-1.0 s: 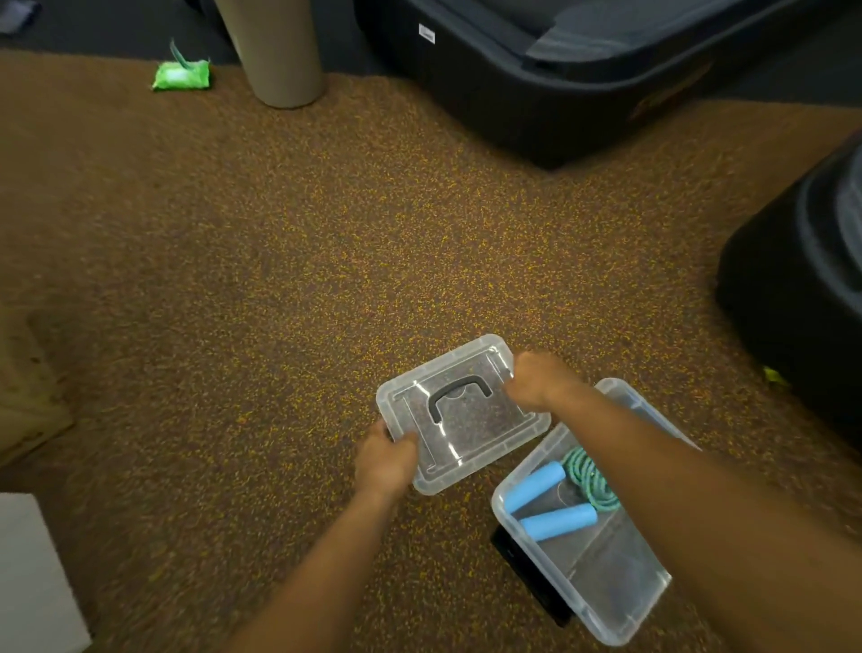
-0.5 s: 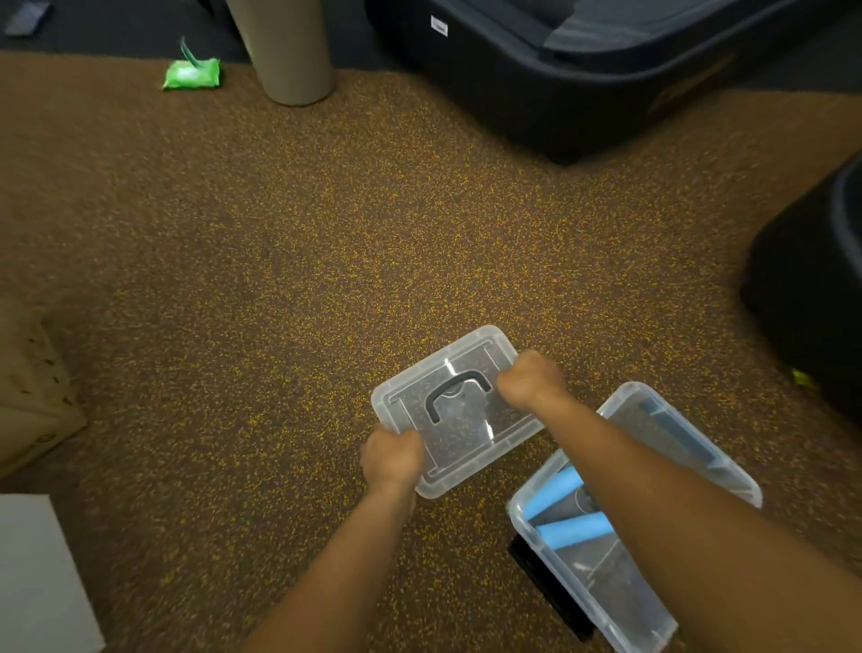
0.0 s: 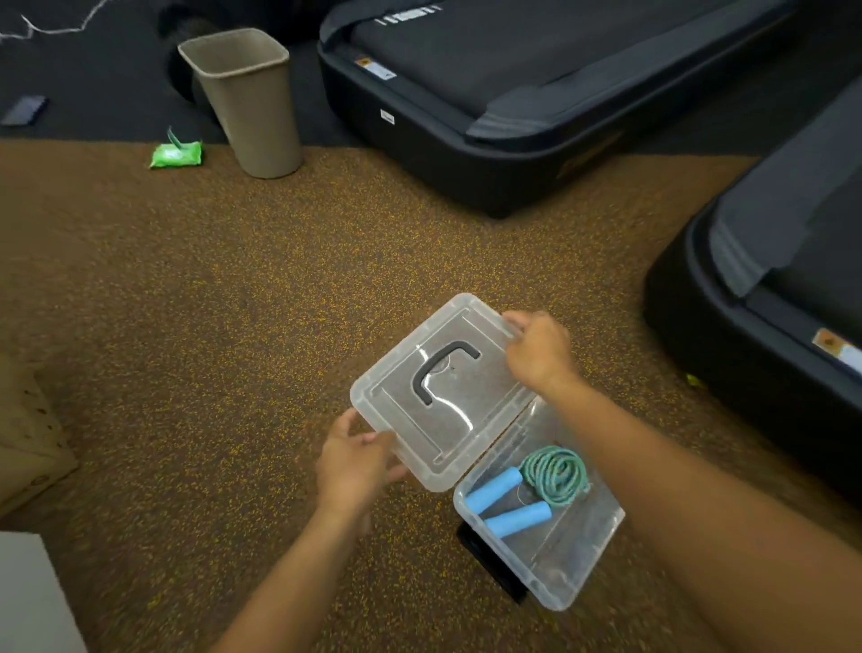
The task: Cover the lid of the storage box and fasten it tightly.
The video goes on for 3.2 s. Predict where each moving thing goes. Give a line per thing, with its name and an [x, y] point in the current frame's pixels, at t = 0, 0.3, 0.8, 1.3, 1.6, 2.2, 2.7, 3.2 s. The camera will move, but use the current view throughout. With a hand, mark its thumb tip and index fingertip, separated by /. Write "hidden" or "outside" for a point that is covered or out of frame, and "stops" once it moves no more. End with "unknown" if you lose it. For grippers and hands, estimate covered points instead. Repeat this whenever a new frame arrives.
clear plastic box lid with black handle: [447, 389] [520, 459] [544, 498] stops
left hand: [394, 439]/[356, 406] [459, 506]/[416, 461] [492, 548]/[459, 508] [490, 537]/[457, 516] [479, 545]/[463, 530] [487, 548]/[473, 531] stops
right hand: [526, 344]/[500, 329] [601, 400]/[575, 373] [621, 440]/[601, 410] [608, 446]/[606, 408] [613, 445]/[617, 419] [621, 446]/[620, 414] [632, 448]/[625, 418] [621, 448]/[623, 423]

